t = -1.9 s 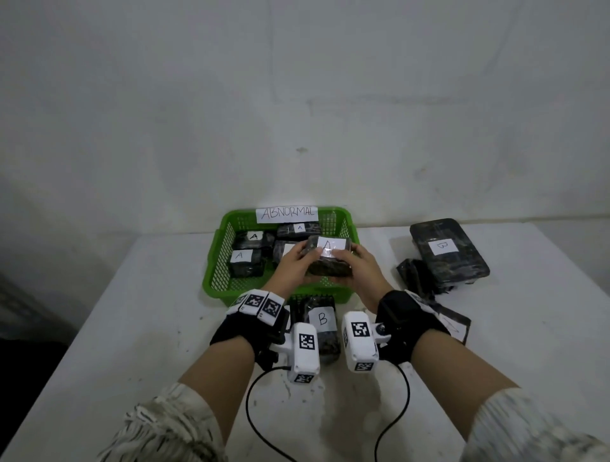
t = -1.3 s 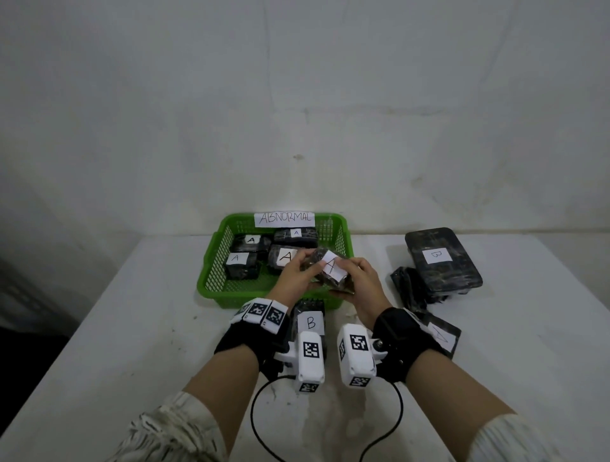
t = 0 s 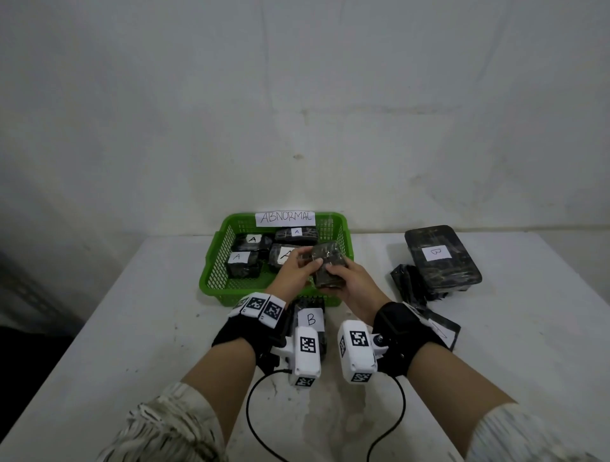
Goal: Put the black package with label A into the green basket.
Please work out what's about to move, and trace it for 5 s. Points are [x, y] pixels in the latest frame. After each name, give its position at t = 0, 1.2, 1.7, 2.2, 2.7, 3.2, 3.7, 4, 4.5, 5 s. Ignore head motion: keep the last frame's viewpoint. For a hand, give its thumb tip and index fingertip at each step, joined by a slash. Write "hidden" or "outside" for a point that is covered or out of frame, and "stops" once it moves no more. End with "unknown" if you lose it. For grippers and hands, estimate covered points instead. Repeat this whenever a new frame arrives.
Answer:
small black package with label A: [328, 265] [320, 267] [319, 265] [319, 269] [320, 264] [316, 264] [317, 264] stops
left hand: [321, 260]/[315, 250] [318, 266]/[318, 249] [304, 247]/[311, 254] [321, 256]/[306, 241] [318, 261]/[305, 237] [315, 266]/[302, 237] [312, 251]/[319, 259] [318, 263]/[316, 263] [320, 260]/[309, 263] [304, 253]/[309, 245]
right hand: [325, 267]/[319, 256] [323, 262]/[325, 255] [325, 265]/[335, 259] [322, 255]/[315, 257] [322, 268]/[319, 255] [314, 274]/[320, 256] [323, 257]/[320, 257] [323, 256]/[320, 264] [337, 241]/[335, 244] [322, 261]/[318, 266]

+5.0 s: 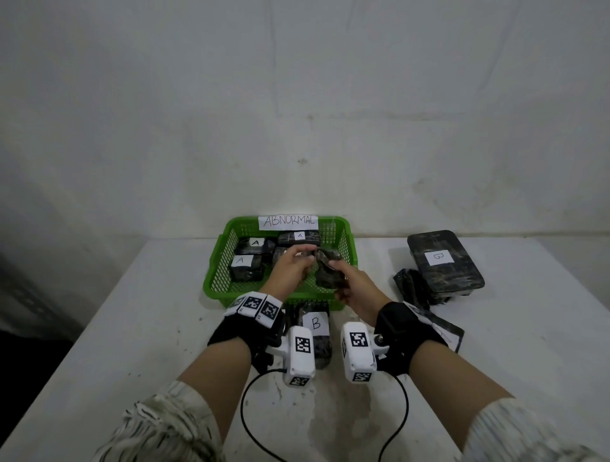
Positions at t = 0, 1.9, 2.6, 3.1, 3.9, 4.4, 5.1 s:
small black package with label A: [328, 269] [318, 258] [329, 263] [329, 263] [329, 263] [329, 263] hidden
long black package with label A: [411, 287] [411, 287] [411, 287] [410, 275] [364, 255] [339, 297] [339, 266]
left hand: [310, 256]/[315, 249] [289, 289]/[283, 301] [311, 280]/[307, 280] [349, 296]/[343, 287] [330, 251]/[331, 253] [332, 292]/[319, 274] [331, 253]/[326, 236]
right hand: [328, 265]/[323, 270] [327, 260]/[330, 260] [349, 244]/[349, 242] [399, 291]/[408, 275] [375, 263]/[364, 250] [341, 284]/[343, 294] [340, 243]/[333, 250]

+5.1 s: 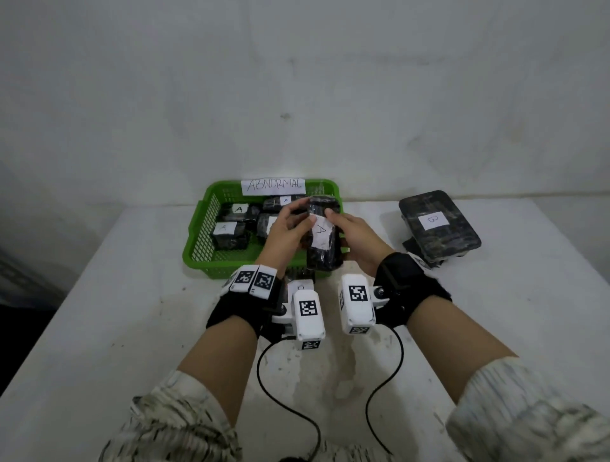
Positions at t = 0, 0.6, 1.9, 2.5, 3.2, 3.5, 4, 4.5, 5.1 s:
long black package with label A: [323, 232] [323, 191] [319, 220] [318, 207] [311, 210] [323, 215] [317, 217] [312, 209] [320, 220]
left hand: [315, 219]/[310, 201] [319, 200]/[314, 179] [315, 200]/[315, 203] [315, 212]/[311, 190] [313, 206]/[301, 196] [310, 198]/[305, 198] [314, 202]/[297, 185] [313, 227]/[288, 191] [308, 228]/[314, 214]
right hand: [324, 208]/[317, 216] [314, 207]/[318, 186] [323, 189]/[328, 190] [323, 211]/[321, 204] [318, 214]/[321, 210] [324, 206]/[325, 204] [319, 228]/[317, 212] [312, 236]/[326, 204] [323, 221]/[322, 211]

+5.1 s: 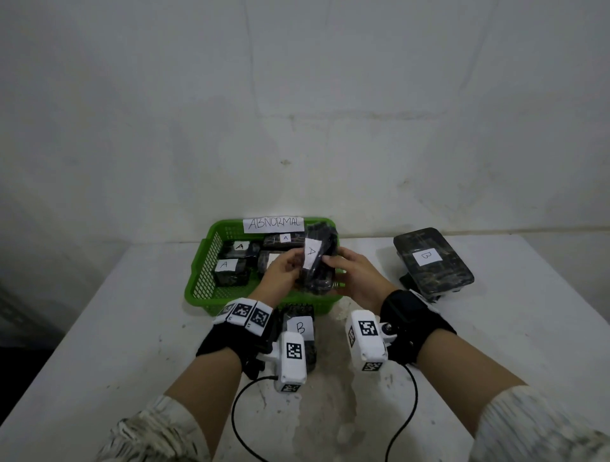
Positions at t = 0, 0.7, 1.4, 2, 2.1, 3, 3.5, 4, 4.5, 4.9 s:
long black package with label A: [318, 258] [309, 259] [302, 264] [301, 259] [312, 264] [319, 271] [285, 273] [261, 283] [254, 282] [256, 282]
left hand: [306, 266]/[313, 252] [313, 256]/[290, 231] [296, 254]/[293, 245] [307, 273]/[277, 228] [304, 269]/[289, 229] [310, 247]/[307, 252] [253, 265]/[256, 270] [203, 277]/[189, 270] [219, 271]/[214, 259] [222, 266]/[216, 256]
right hand: [321, 259]/[320, 249] [317, 268]/[316, 249] [305, 268]/[306, 240] [314, 286]/[311, 267] [317, 285]/[327, 271] [324, 281]/[318, 259] [300, 277]/[312, 264] [276, 276]/[287, 285] [271, 277]/[283, 277] [278, 280]/[279, 283]

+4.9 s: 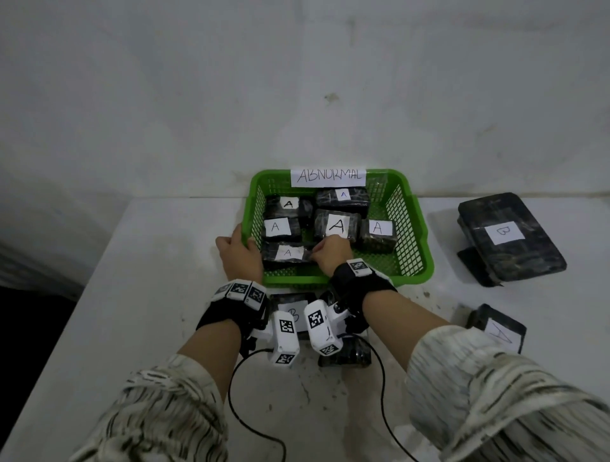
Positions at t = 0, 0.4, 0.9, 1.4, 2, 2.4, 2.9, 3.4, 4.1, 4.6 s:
flat black package with label A: [477, 268] [477, 268] hidden hidden hidden [458, 241] [413, 250] [391, 280] stops
large black box with label B: [511, 236] [511, 236] [511, 236] [518, 225] [522, 220] [499, 224] [473, 229] stops
left hand: [248, 237]/[239, 222] [254, 241]/[226, 220] [410, 254]/[398, 241] [432, 282]/[411, 266] [430, 283]/[410, 267] [423, 246]/[411, 243] [400, 239]/[393, 238] [377, 268]/[368, 255] [366, 270]/[364, 252] [371, 277]/[364, 249]
right hand: [314, 252]/[315, 255] [344, 224]/[344, 217] [452, 261]/[445, 245] [460, 261]/[456, 248] [464, 249]/[458, 247] [464, 231]/[454, 221] [427, 223]/[425, 238] [410, 261]/[399, 254] [390, 273]/[392, 253] [384, 271]/[390, 253]

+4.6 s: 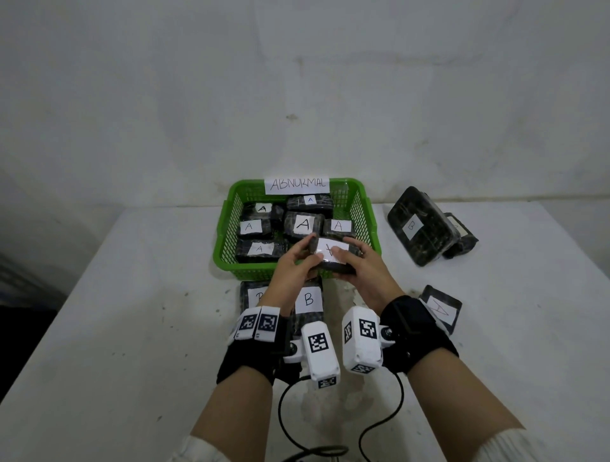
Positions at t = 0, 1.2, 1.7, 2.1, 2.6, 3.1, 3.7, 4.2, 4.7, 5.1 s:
flat black package with label A: [335, 254] [338, 259] [336, 265] [333, 273] [339, 260] [329, 258] [340, 268] [337, 264] [332, 252] [331, 259]
left hand: [320, 255]/[317, 234] [330, 259]/[325, 227] [320, 244]/[334, 245] [327, 249]/[339, 249] [330, 256]/[328, 237] [320, 256]/[311, 239] [327, 260]/[331, 257] [330, 258]/[329, 245] stops
right hand: [331, 249]/[339, 239] [338, 252]/[332, 252] [338, 256]/[342, 249] [340, 248]/[329, 257] [338, 258]/[337, 252] [333, 250]/[340, 231] [339, 249]/[334, 240] [336, 259]/[328, 245] [331, 264]/[322, 234] [342, 244]/[333, 237]

